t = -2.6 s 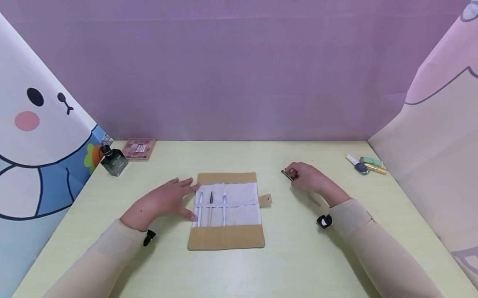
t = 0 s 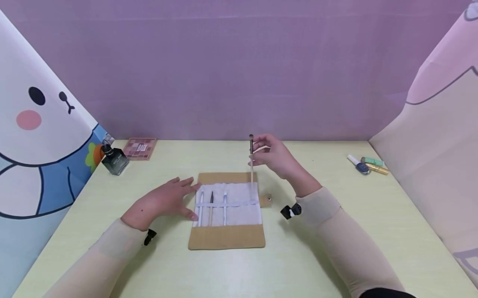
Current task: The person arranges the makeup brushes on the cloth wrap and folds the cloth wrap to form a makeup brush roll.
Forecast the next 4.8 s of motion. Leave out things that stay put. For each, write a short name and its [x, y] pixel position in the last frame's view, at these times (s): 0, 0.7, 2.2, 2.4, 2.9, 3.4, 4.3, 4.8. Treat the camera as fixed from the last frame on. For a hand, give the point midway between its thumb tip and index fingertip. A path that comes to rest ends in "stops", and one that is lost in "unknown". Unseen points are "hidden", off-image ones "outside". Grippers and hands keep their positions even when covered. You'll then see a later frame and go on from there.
beige makeup brush with dark head: [252, 165] [238, 174] [237, 198] [236, 202] [236, 206] stops
right hand: [250, 150] [239, 162] [234, 180] [234, 184] [232, 190] [232, 193] [272, 160] [292, 164]

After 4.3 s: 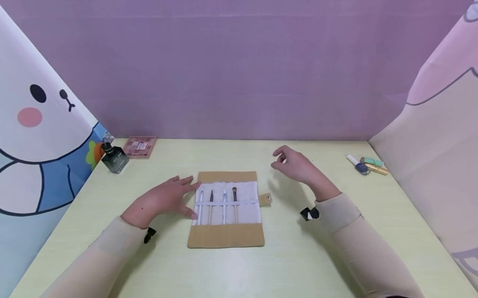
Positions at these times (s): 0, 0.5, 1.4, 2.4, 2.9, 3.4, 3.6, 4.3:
thin olive-gold makeup brush: [306, 181] [306, 181] [297, 176] [296, 177] [295, 180] [282, 179] [278, 179] [259, 174]
right hand: [271, 160] [292, 164] [293, 173] [290, 174] [283, 169] [273, 167] [270, 167] [257, 161]

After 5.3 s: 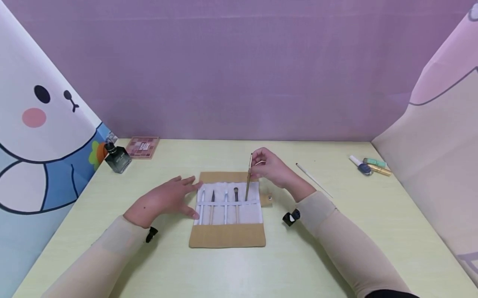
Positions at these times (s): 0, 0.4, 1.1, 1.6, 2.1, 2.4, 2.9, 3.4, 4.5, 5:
thin olive-gold makeup brush: [249, 177] [248, 180] [246, 195] [247, 205] stops
right hand: [249, 166] [247, 167] [244, 179] [243, 190] [242, 193] [244, 183] [270, 157] [296, 158] [303, 171] [303, 169]

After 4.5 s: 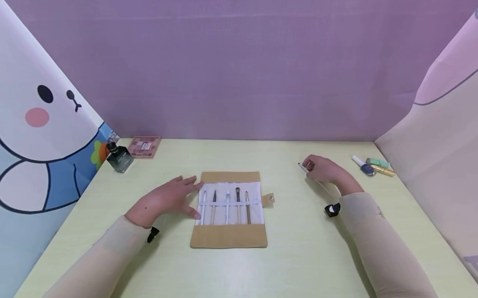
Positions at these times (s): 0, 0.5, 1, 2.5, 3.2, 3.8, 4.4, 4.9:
thin white makeup brush: [316, 180] [316, 180] [313, 180] [264, 169] [253, 172] [255, 183] [255, 193] [255, 198]
right hand: [304, 171] [304, 169] [302, 167] [262, 155] [253, 160] [252, 167] [252, 174] [252, 183]

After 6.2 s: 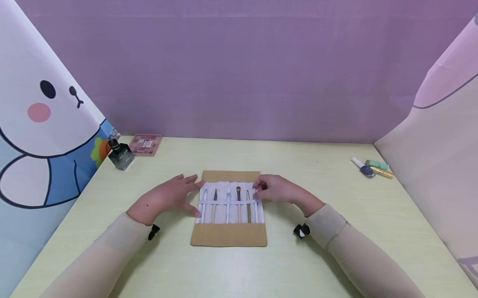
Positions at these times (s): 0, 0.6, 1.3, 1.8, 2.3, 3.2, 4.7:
tan cloth brush wrap: [230, 209] [230, 209] [230, 208] [230, 208] [236, 201] [239, 191] [241, 190]
beige makeup brush with dark head: [240, 205] [240, 205] [240, 205] [240, 204] [244, 195] [243, 186] [242, 183]
thin olive-gold makeup brush: [249, 207] [249, 207] [249, 207] [249, 207] [249, 198] [251, 182] [251, 179]
thin white makeup brush: [256, 206] [257, 208] [257, 208] [257, 209] [256, 198] [255, 178] [252, 174]
right hand: [253, 194] [255, 179] [247, 190] [245, 191] [245, 192] [233, 221] [243, 224]

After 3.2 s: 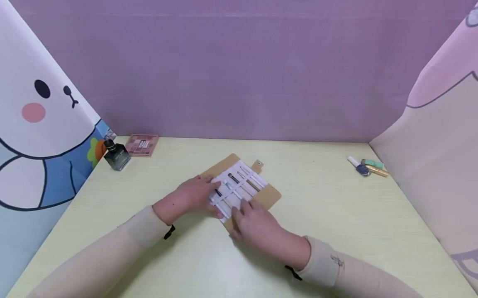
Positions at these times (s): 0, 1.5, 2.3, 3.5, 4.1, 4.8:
thin white makeup brush: [253, 177] [250, 173] [242, 171] [241, 171] stops
left hand: [219, 199] [215, 200] [207, 214] [207, 216] [206, 194] [208, 187]
right hand: [231, 220] [242, 224] [262, 216] [268, 210] [268, 192] [263, 185]

